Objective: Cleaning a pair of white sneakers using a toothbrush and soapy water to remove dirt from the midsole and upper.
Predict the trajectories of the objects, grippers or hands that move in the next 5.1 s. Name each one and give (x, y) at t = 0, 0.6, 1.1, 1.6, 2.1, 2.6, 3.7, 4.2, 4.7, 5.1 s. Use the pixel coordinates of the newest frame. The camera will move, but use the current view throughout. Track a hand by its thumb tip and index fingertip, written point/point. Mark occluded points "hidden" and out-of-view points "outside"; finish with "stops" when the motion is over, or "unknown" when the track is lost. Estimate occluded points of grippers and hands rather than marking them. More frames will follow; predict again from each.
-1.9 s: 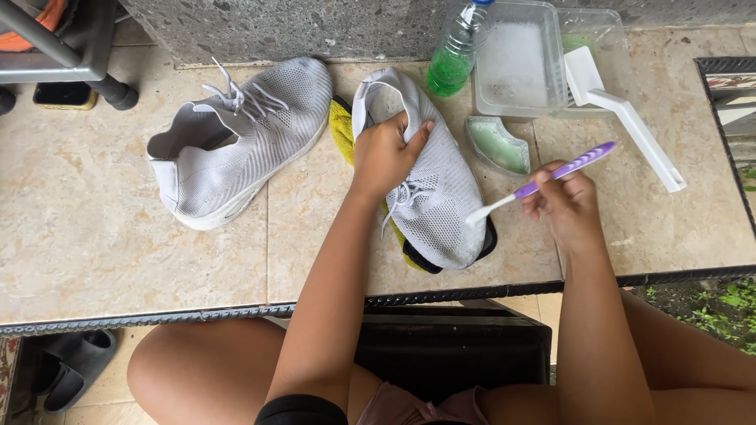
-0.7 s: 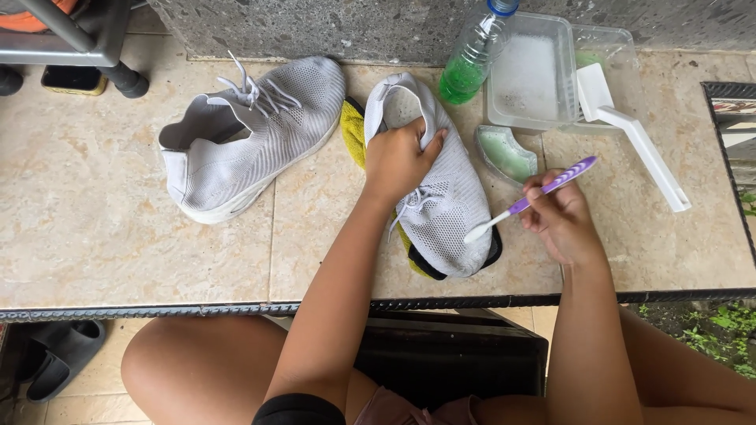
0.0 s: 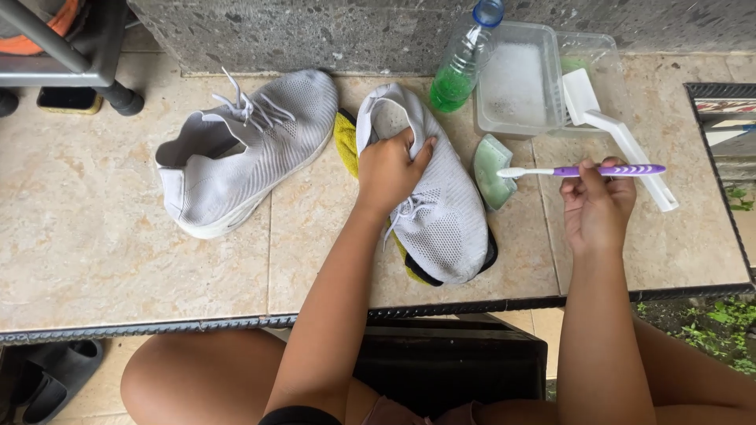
purple and white toothbrush: (579, 171) (595, 131) (594, 112) (537, 211) (525, 229) (539, 200) (585, 197) (572, 181) (550, 211) (536, 227)
left hand: (434, 141)/(411, 160) (433, 142)/(409, 160) (431, 142)/(407, 161) (429, 147)/(406, 161) (430, 145)/(416, 154) (430, 146)/(417, 151) (438, 154)/(416, 149) (435, 157)/(418, 153) (431, 151)/(415, 153) (431, 150)/(416, 152)
right hand: (581, 162)/(604, 167) (616, 131)/(617, 137) (605, 103)/(618, 102) (551, 196)/(567, 189) (534, 215)/(548, 205) (555, 187)/(565, 184) (606, 189)/(624, 196) (593, 175)/(606, 185) (568, 199)/(583, 194) (551, 214)/(563, 206)

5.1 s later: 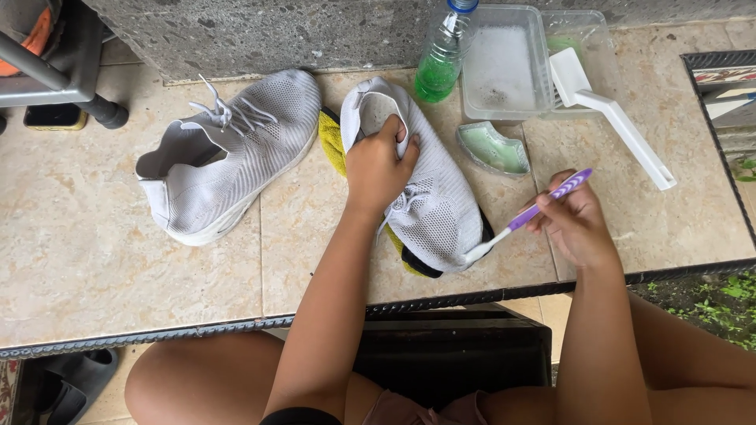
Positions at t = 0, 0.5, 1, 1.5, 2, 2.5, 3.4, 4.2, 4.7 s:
white knit sneaker: (418, 179) (420, 179) (419, 178) (410, 173) (374, 191) (360, 188) (373, 184) (384, 176) (399, 169)
purple and white toothbrush: (528, 214) (533, 197) (531, 184) (582, 88) (583, 106) (471, 199) (487, 206) (583, 131) (559, 95)
left hand: (414, 142)/(399, 146) (416, 141)/(401, 144) (416, 142)/(401, 144) (374, 122)/(374, 115) (336, 118)/(345, 105) (313, 113)/(343, 97) (319, 133)/(326, 124) (314, 119)/(326, 130) (390, 148)/(353, 135)
right hand: (543, 200)/(555, 191) (546, 183)/(558, 174) (547, 170)/(559, 161) (610, 88)/(623, 86) (620, 108)/(637, 113) (508, 177)/(514, 175) (528, 181)/(533, 176) (628, 135)/(640, 145) (576, 82)/(589, 83)

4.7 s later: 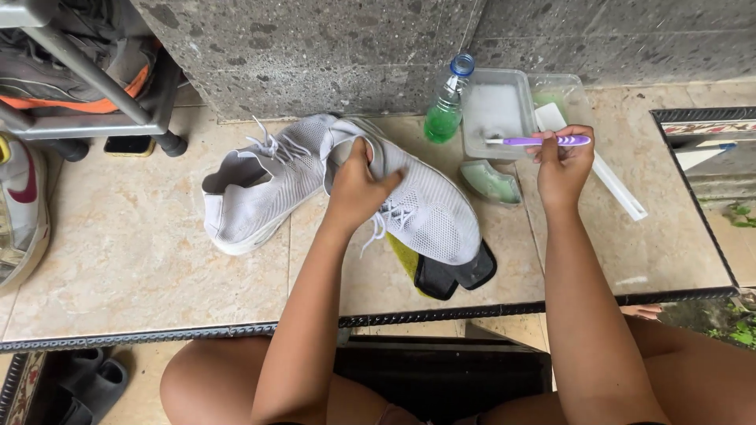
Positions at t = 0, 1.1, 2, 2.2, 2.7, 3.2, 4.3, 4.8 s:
white knit sneaker: (408, 195) (425, 231) (417, 229) stops
purple and white toothbrush: (539, 141) (535, 153) (485, 197) (483, 200) (483, 220) (483, 182) (487, 155) (480, 195)
left hand: (400, 178)/(371, 167) (409, 238)/(417, 227) stops
right hand: (551, 131)/(561, 132) (565, 142)/(575, 143) (510, 184)/(519, 186) (509, 190)/(520, 190) (506, 201)/(513, 200) (507, 169)/(519, 170) (514, 147)/(523, 150) (506, 179)/(511, 181)

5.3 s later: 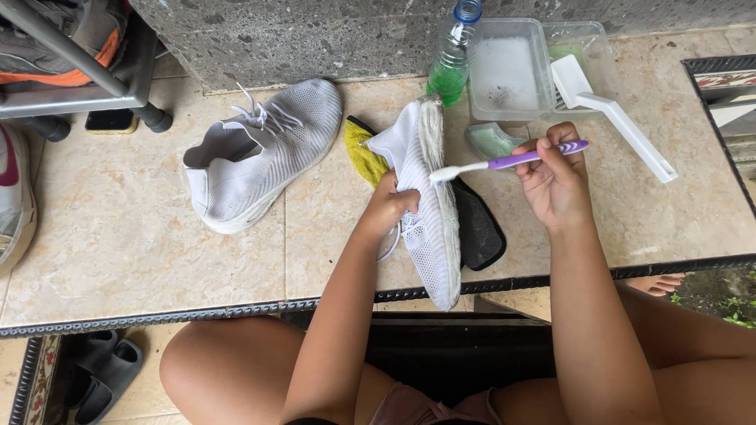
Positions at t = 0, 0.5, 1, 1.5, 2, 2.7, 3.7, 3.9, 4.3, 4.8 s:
purple and white toothbrush: (509, 161) (516, 187) (518, 186) (523, 209) (556, 83) (578, 113) (504, 108) (505, 85) (507, 99) (508, 172)
left hand: (412, 207)/(419, 194) (409, 207)/(414, 193) (411, 206)/(414, 194) (410, 206)/(414, 194) (415, 210)/(417, 196) (414, 211)/(413, 199) (409, 209)/(409, 185) (412, 208)/(411, 186) (421, 201)/(421, 179) (415, 200)/(413, 179)
right hand: (542, 141)/(551, 143) (550, 163)/(563, 169) (555, 170)/(570, 176) (558, 184)/(567, 185) (564, 69)/(576, 71) (604, 112)/(612, 122) (536, 89)/(549, 94) (536, 68)/(551, 74) (536, 78)/(550, 85) (543, 152)/(555, 160)

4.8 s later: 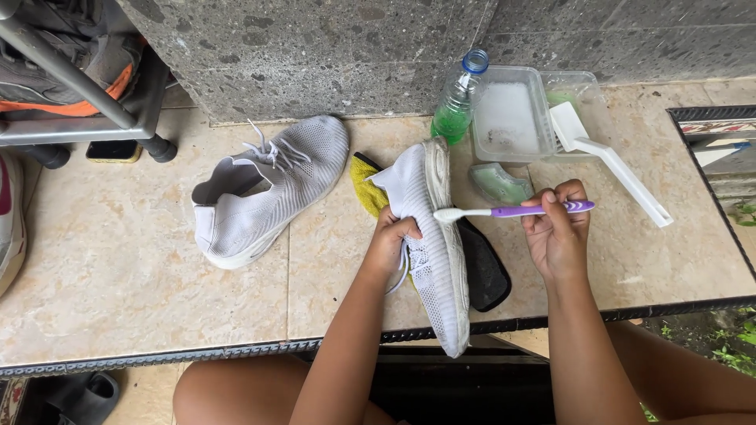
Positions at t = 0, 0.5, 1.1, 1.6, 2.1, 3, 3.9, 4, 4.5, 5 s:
purple and white toothbrush: (514, 211) (511, 163) (523, 237) (514, 208) (506, 205) (528, 234) (551, 138) (555, 141) (541, 156) (513, 200)
right hand: (548, 194)/(559, 201) (545, 150)/(554, 158) (559, 219)/(568, 226) (548, 184)/(556, 191) (536, 184)/(545, 189) (565, 215)/(576, 220) (571, 127)/(580, 130) (576, 131)/(584, 135) (576, 164)/(575, 170) (553, 189)/(554, 190)

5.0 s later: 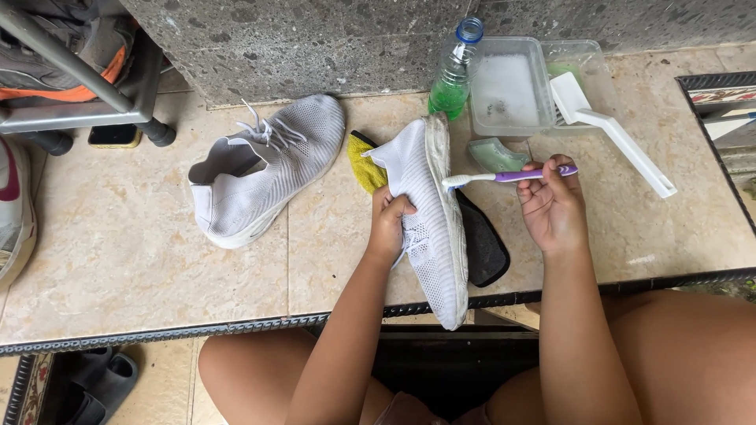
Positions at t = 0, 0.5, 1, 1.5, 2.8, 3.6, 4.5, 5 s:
white knit sneaker: (425, 217) (424, 218) (424, 217) (422, 216) (411, 216) stops
purple and white toothbrush: (510, 176) (509, 182) (518, 208) (518, 205) (475, 193) (519, 213) (518, 251) (527, 247)
left hand: (407, 211)/(405, 199) (407, 215)/(405, 201) (407, 213)/(401, 197) (407, 211)/(399, 195) (384, 209)/(379, 195) (396, 208)/(392, 193) stops
right hand: (551, 163)/(552, 164) (549, 170)/(555, 172) (553, 176)/(563, 177) (556, 180)/(568, 180) (514, 180)/(522, 183) (564, 188)/(572, 187) (551, 218)/(561, 211) (562, 216)/(572, 209)

